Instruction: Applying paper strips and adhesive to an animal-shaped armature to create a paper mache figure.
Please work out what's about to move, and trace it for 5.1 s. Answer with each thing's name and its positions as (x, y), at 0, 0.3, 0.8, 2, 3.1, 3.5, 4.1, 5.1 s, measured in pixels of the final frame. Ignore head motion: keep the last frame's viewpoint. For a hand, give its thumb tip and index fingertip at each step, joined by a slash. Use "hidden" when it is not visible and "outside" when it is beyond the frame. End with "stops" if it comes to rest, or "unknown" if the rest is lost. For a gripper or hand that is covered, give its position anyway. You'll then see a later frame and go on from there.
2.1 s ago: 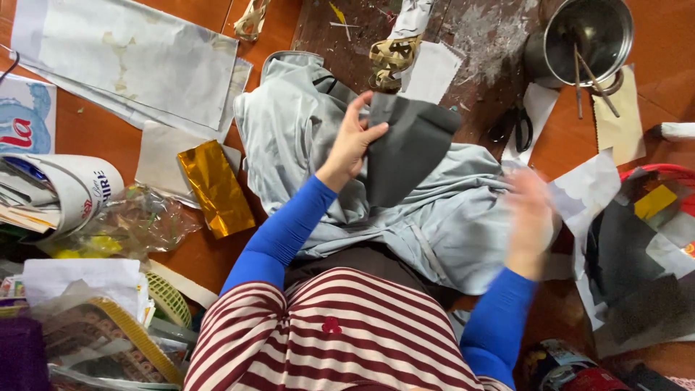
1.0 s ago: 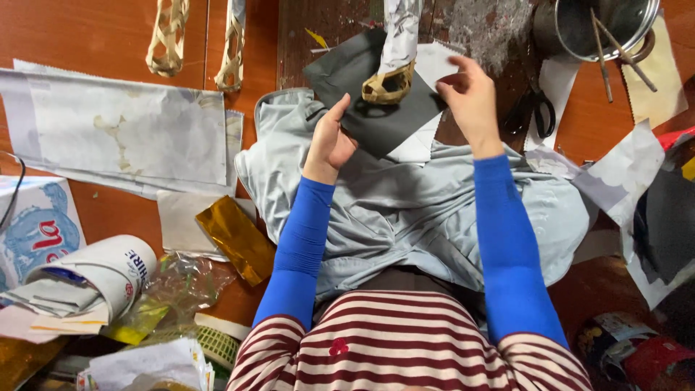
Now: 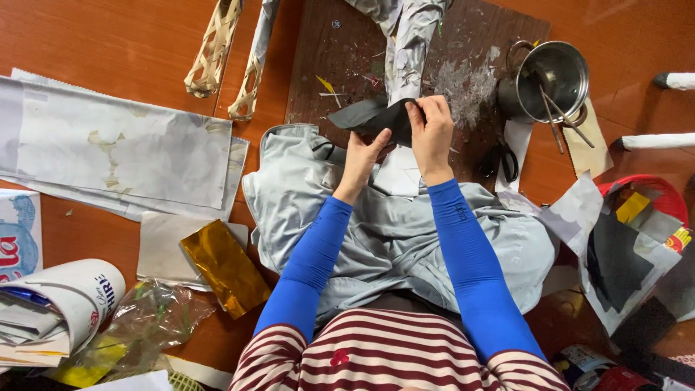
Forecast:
black paper sheet: (378, 118) (366, 117) (378, 122) (407, 147) (398, 143) (401, 138) (412, 135) (378, 134)
paper-covered bamboo animal armature: (410, 33) (401, 27) (405, 46) (422, 61) (419, 65) (422, 68) (441, 72) outside
left hand: (384, 131)/(376, 121) (382, 126)/(378, 120) (384, 121)/(381, 115) (403, 129)/(402, 105) (400, 119)/(396, 111) (399, 114)/(384, 106) (403, 111)/(393, 108) (353, 97)/(362, 115)
right hand: (409, 103)/(417, 105) (406, 98)/(418, 102) (407, 104)/(415, 108) (401, 118)/(412, 119) (410, 111)/(406, 103) (407, 87)/(427, 69) (382, 137)/(391, 116) (493, 270)/(499, 264)

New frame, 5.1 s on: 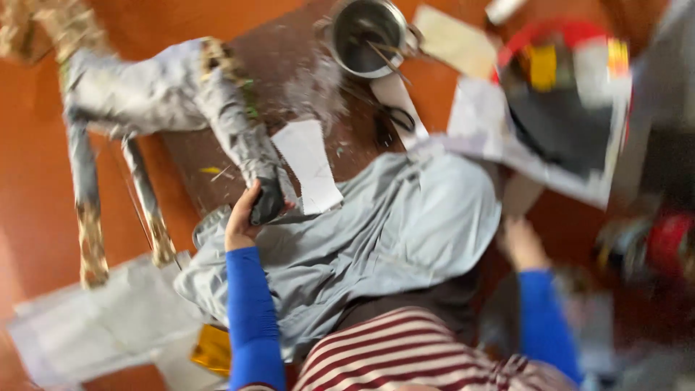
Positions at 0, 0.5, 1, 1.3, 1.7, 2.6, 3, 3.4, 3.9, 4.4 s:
black paper sheet: (267, 201) (262, 189) (296, 223) stops
long white paper strip: hidden hidden (463, 195) (315, 196) (309, 193) (322, 211) (280, 209) (379, 218) (398, 256) (422, 271)
paper-covered bamboo animal armature: (163, 92) (116, 131) (54, 227) stops
left hand: (252, 182)/(273, 187) (246, 160)/(224, 151) (357, 224)/(359, 207) (351, 217)/(349, 208) (328, 216)/(329, 202) (339, 222)/(318, 188) (227, 266)/(209, 240) (305, 217)/(310, 203) (400, 261)/(412, 257) (430, 334)/(429, 324)

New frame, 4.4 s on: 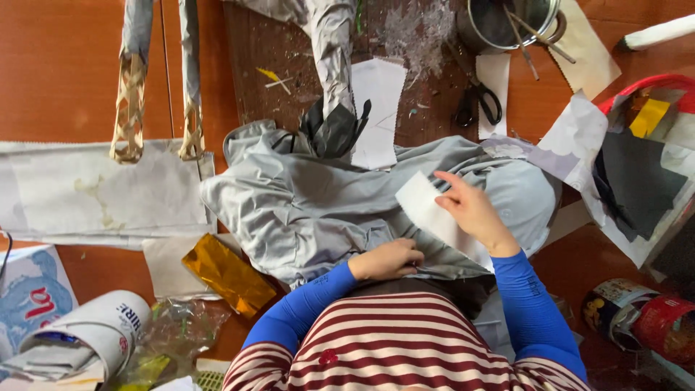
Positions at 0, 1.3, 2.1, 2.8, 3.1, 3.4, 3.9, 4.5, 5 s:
long white paper strip: (437, 217) (437, 190) (468, 202) (486, 215) (484, 213) (454, 206) (470, 205) (433, 150) (453, 151)
left hand: (417, 275)/(418, 267) outside unknown
right hand: (437, 201)/(435, 173) (439, 181)/(449, 164) (485, 181)/(498, 191) (573, 134)/(588, 145) (572, 25)/(573, 22) (499, 6)/outside (498, 20)/(490, 4) (356, 132)/(337, 118) (334, 141)/(317, 118)

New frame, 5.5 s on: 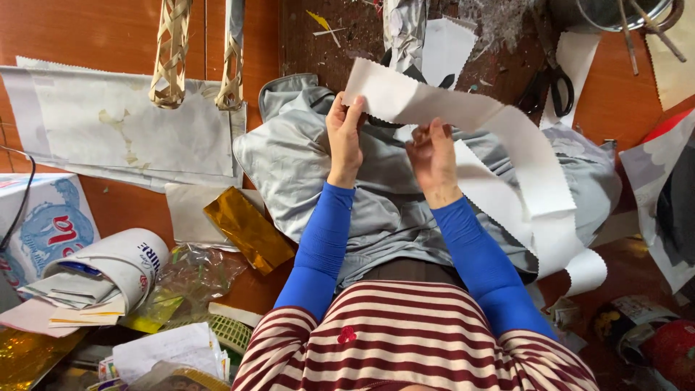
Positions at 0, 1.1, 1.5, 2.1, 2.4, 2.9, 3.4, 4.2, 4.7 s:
black paper sheet: (404, 74) (404, 74) (413, 125) (404, 131) (400, 134) (394, 135) (395, 136) (393, 134) (388, 137)
long white paper strip: (521, 152) (508, 151) (513, 151) (535, 131) (548, 117) (547, 131) (481, 171) (510, 167) (506, 184)
paper-covered bamboo animal armature: (405, 27) (405, 27) (409, 39) (408, 36) (409, 33) (404, 29) (407, 21) (402, 13) outside
left hand: (358, 99)/(361, 96) (369, 101)/(374, 91) (396, 95)/(402, 98) (410, 109)/(407, 102) (411, 108)/(410, 101) (408, 106)/(407, 97) (408, 107)/(408, 101) (406, 110)/(405, 104) (380, 87)/(405, 93)
right hand: (432, 123)/(427, 124) (434, 104)/(443, 91) (428, 105)/(442, 93) (532, 85)/(526, 61) (537, 119)/(595, 70) (551, 172)/(539, 145) (467, 85)/(487, 44) (422, 115)/(438, 85) (390, 85)/(427, 58)

